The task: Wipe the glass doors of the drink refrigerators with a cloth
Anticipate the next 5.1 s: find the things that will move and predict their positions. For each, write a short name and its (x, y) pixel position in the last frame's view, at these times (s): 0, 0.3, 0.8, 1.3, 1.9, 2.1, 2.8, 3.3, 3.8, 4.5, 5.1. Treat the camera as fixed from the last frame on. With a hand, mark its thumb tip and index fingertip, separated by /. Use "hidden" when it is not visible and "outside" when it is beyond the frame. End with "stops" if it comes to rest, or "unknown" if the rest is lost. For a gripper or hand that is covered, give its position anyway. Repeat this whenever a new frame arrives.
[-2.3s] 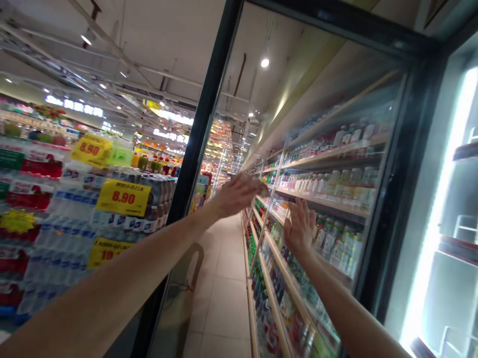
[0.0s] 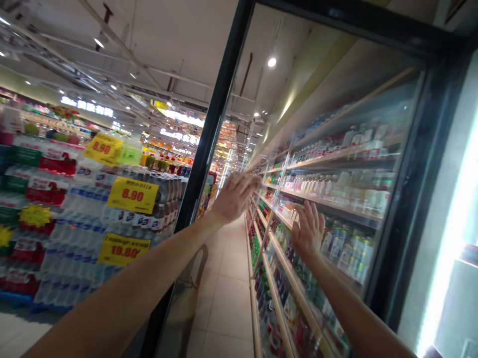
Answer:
small grey-brown cloth: (246, 185) (252, 178) (253, 173) (270, 199) (263, 201) (253, 192) (248, 193) (246, 187) (247, 237) (242, 186) (260, 218)
left hand: (250, 201)/(258, 189) (258, 200)/(266, 189) (262, 195)/(271, 183) (271, 212)/(282, 204) (262, 213)/(274, 205) (255, 209)/(266, 199) (248, 217)/(260, 207) (246, 210)/(257, 199) (240, 240)/(255, 234) (245, 209)/(258, 197) (256, 224)/(269, 216)

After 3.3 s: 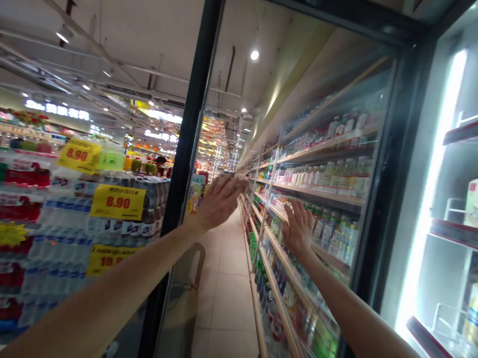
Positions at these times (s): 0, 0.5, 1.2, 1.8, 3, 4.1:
small grey-brown cloth: (232, 185) (237, 235) (228, 184) (249, 215) (241, 202) (240, 197)
left hand: (234, 208)/(244, 196) (231, 239)/(245, 231) (233, 207)/(245, 194) (245, 221)/(257, 212) (241, 211)/(252, 198) (239, 211)/(251, 200)
right hand: (285, 221)/(285, 204) (285, 222)/(285, 205) (285, 222)/(286, 205) (285, 222)/(285, 205) (282, 225)/(279, 210) (285, 230)/(281, 218)

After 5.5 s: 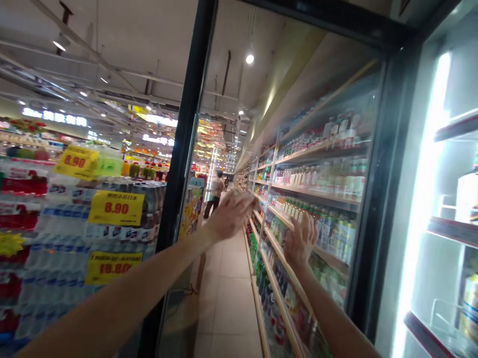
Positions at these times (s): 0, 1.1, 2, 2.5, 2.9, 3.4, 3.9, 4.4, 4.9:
small grey-brown cloth: (243, 202) (227, 169) (221, 170) (219, 183) (216, 180) (224, 188) (239, 195) (248, 222) (251, 246)
left hand: (243, 213)/(253, 202) (238, 193)/(247, 178) (233, 190)/(241, 176) (229, 201)/(236, 187) (226, 198)/(233, 182) (232, 203)/(239, 189) (243, 210)/(252, 197) (245, 228)/(258, 219) (247, 251)/(260, 245)
right hand: (288, 233)/(291, 218) (285, 233)/(287, 218) (284, 233)/(285, 219) (289, 237)/(293, 223) (290, 239)/(292, 229) (283, 243)/(279, 231) stops

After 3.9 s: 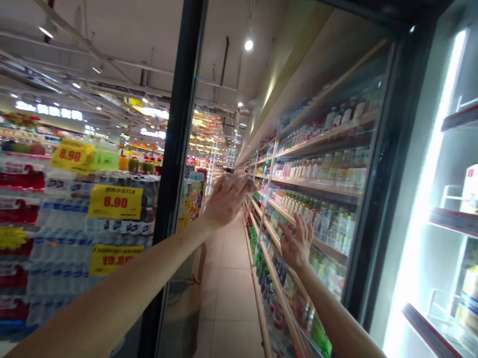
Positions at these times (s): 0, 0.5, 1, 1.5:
small grey-brown cloth: (237, 187) (247, 214) (250, 238) (243, 222)
left hand: (241, 203)/(251, 190) (244, 220)/(257, 212) (246, 243)/(259, 237) (240, 226)/(252, 218)

